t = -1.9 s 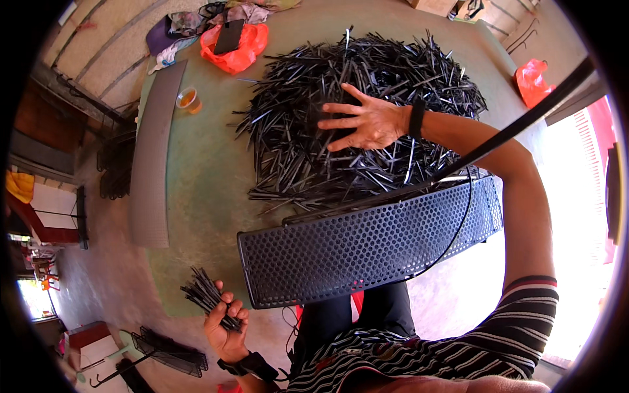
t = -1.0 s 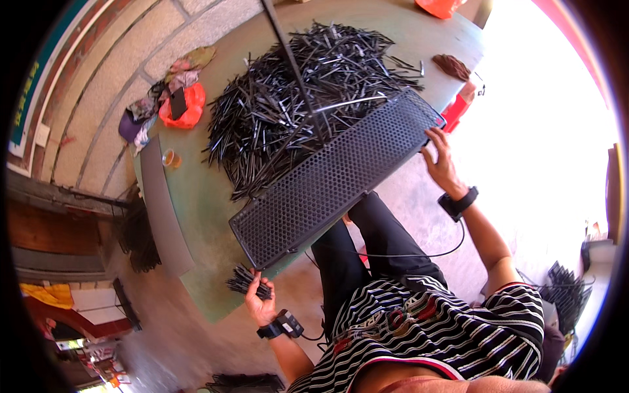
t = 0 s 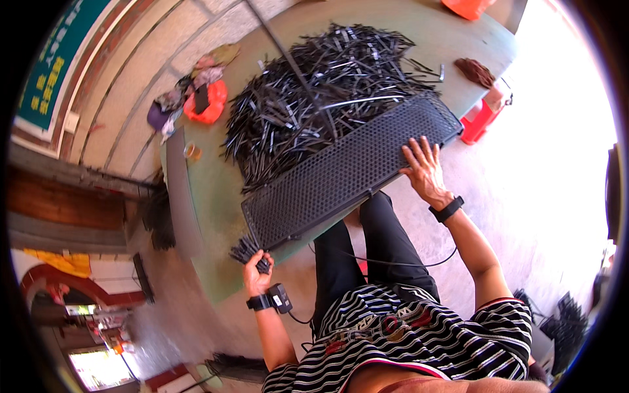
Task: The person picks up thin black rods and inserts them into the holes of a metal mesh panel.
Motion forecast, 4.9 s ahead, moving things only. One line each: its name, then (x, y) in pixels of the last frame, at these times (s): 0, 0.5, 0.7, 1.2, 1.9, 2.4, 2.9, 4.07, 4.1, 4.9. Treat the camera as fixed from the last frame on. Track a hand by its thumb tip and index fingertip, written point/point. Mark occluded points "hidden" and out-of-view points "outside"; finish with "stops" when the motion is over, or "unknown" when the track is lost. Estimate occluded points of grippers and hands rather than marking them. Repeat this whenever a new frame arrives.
bundle of thin black rods: (251, 254) (257, 254) (263, 253) (263, 251) (251, 253) (243, 263) (226, 300) (229, 287) (228, 288) (229, 294)
black metal mesh panel: (351, 170) (338, 174) stops
thin black rod: hidden hidden hidden (273, 240) (239, 202) (233, 205) hidden hidden hidden hidden
left hand: (260, 252)/(260, 251) (273, 256)/(268, 244) (279, 252)/(274, 243) (273, 247)/(272, 242) (261, 250)/(260, 245) (250, 259)/(249, 253) (232, 294)/(230, 288) (236, 283)/(235, 274) (235, 284)/(235, 276) (236, 291)/(236, 283)
right hand: (403, 171)/(406, 147) (311, 226)/(309, 216) (270, 236)/(273, 228) (268, 227)/(269, 224) (244, 196)/(242, 191) (240, 209)/(241, 204) (322, 271)/(323, 262) (363, 265)/(365, 254) (361, 259)/(363, 250) (351, 213)/(356, 208)

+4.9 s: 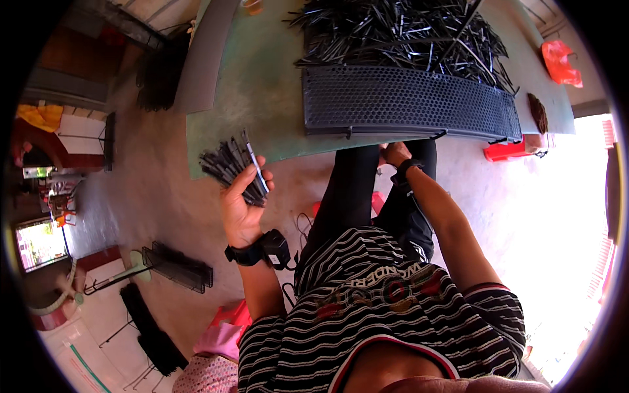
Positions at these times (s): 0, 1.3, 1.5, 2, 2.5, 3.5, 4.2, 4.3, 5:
bundle of thin black rods: (237, 170) (283, 137) (289, 137) (304, 127) (299, 129) (285, 129) stops
thin black rod: hidden hidden hidden (327, 113) (323, 116) (313, 62) (310, 66) hidden hidden
thin black rod: hidden hidden hidden hidden hidden hidden hidden (309, 115) (318, 60)
left hand: (251, 169)/(252, 159) (300, 140)/(298, 130) (308, 142)/(304, 129) (329, 129)/(322, 119) (321, 130)/(314, 122) (305, 130)/(301, 123) stops
right hand: (382, 149)/(386, 147) (400, 23)/(396, 17) (393, 116)/(387, 105) (335, 102)/(337, 100) (331, 104)/(331, 103) (323, 57)/(326, 49) (318, 73)/(323, 71) (314, 90)/(319, 91) (331, 60)/(329, 55)

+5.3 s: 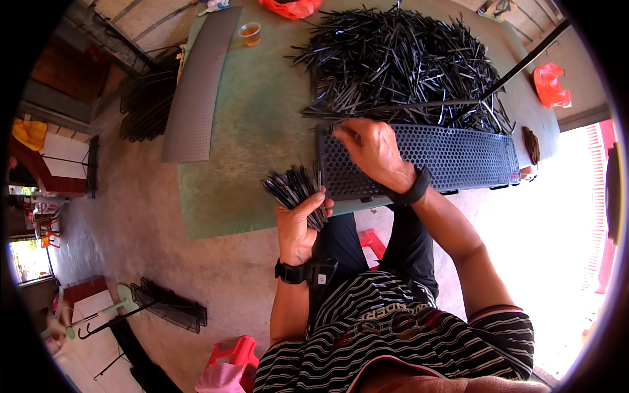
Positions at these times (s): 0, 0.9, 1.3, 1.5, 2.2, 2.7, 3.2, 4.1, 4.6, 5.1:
thin black rod: (319, 177) (343, 117) hidden hidden hidden hidden hidden hidden hidden hidden
thin black rod: hidden hidden (324, 175) (335, 159) (323, 125) hidden hidden hidden hidden hidden
thin black rod: hidden hidden hidden hidden hidden (318, 179) (335, 122) hidden hidden hidden
thin black rod: hidden hidden hidden hidden hidden hidden hidden (335, 145) (324, 122) hidden
right hand: (339, 137)/(344, 133) (354, 116)/(356, 106) (342, 141)/(344, 137) (342, 141)/(342, 137) (334, 127)/(333, 122) (329, 164)/(333, 159) (349, 118)/(351, 110) (342, 132)/(342, 130) (336, 121)/(337, 113) (326, 161)/(329, 157)

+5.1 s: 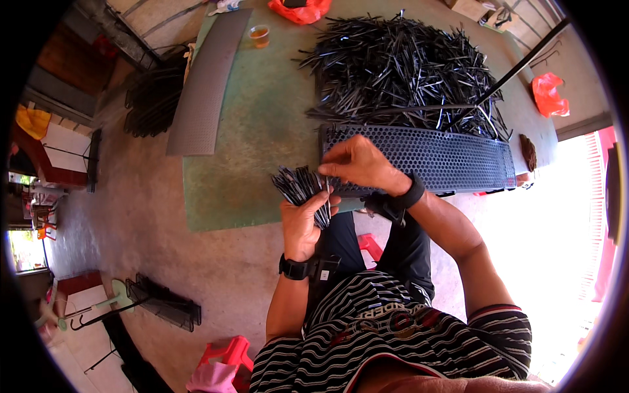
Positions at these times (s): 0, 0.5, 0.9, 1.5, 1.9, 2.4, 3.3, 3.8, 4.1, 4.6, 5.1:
bundle of thin black rods: (304, 192) (300, 192) (300, 193) (304, 192) (303, 194) (318, 191) (306, 191) (308, 193) (321, 189) (311, 191) (314, 192)
thin black rod: (327, 184) (335, 119) (331, 128) hidden hidden hidden hidden hidden hidden hidden hidden
thin black rod: hidden hidden hidden (323, 175) (325, 176) (352, 170) (348, 121) (345, 121) hidden hidden hidden
thin black rod: hidden hidden hidden hidden hidden hidden hidden hidden (345, 177) (349, 123) hidden
left hand: (326, 193)/(322, 186) (322, 195)/(319, 186) (323, 193)/(320, 184) (328, 194)/(323, 187) (329, 194)/(324, 187) (342, 197)/(336, 183) (330, 192)/(325, 183) (331, 193)/(326, 189) (343, 192)/(339, 188) (331, 193)/(330, 190) (335, 194)/(333, 189)
right hand: (329, 159)/(332, 156) (349, 123)/(349, 114) (338, 144)/(339, 140) (363, 120)/(362, 113) (350, 126)/(352, 122) (356, 153)/(355, 153) (363, 123)/(362, 116) (355, 135)/(356, 124) (350, 161)/(348, 161) (363, 122)/(364, 115) (342, 159)/(344, 159)

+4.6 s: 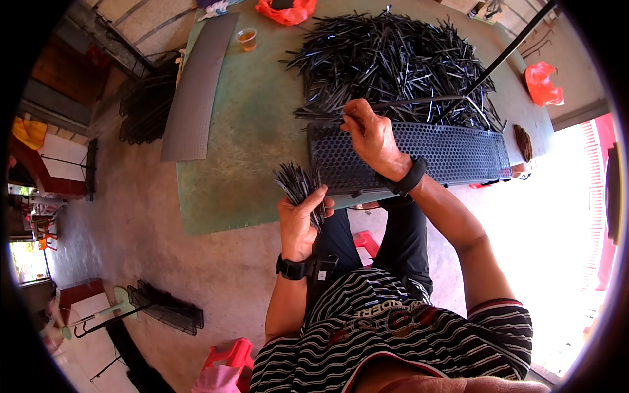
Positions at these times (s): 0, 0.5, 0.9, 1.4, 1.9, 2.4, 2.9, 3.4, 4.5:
thin black rod: hidden hidden (328, 182) (332, 180) (327, 123) hidden hidden hidden hidden
thin black rod: hidden hidden hidden hidden hidden (322, 191) (332, 128) (317, 131) hidden
right hand: (349, 118)/(349, 111) (330, 156)/(332, 156) (330, 165)/(328, 162) (331, 159)/(331, 153) (338, 123)/(341, 116) (322, 181)/(322, 179) (335, 133)/(337, 125) (324, 136)/(322, 128) (328, 170)/(331, 147)

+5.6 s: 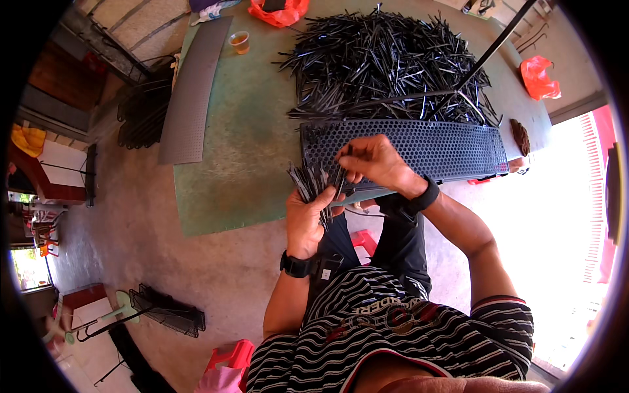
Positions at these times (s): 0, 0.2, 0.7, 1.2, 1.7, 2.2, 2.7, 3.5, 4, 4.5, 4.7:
bundle of thin black rods: (312, 188) (308, 189) (301, 187) (300, 189) (310, 191) (307, 193) (302, 193) (302, 195) stops
thin black rod: (342, 172) (354, 118) (340, 115) (333, 119) hidden hidden hidden hidden hidden hidden hidden
thin black rod: hidden hidden (322, 181) (320, 182) (330, 180) (332, 192) (335, 117) hidden hidden hidden hidden
left hand: (331, 188)/(326, 180) (326, 193)/(323, 182) (320, 189)/(318, 183) (318, 192)/(316, 185) (331, 194)/(327, 186) (329, 196)/(326, 189) (322, 197)/(320, 189) (324, 197)/(320, 189) (317, 197)/(313, 189) (319, 199)/(314, 193) (322, 199)/(317, 191)
right hand: (343, 160)/(340, 158) (367, 117)/(365, 111) (353, 119)/(352, 113) (346, 122)/(344, 117) (331, 166)/(331, 169) (333, 172)/(331, 169) (349, 115)/(352, 111) (345, 132)/(343, 122) (337, 122)/(336, 110) (331, 127)/(333, 125) (322, 150)/(323, 147)

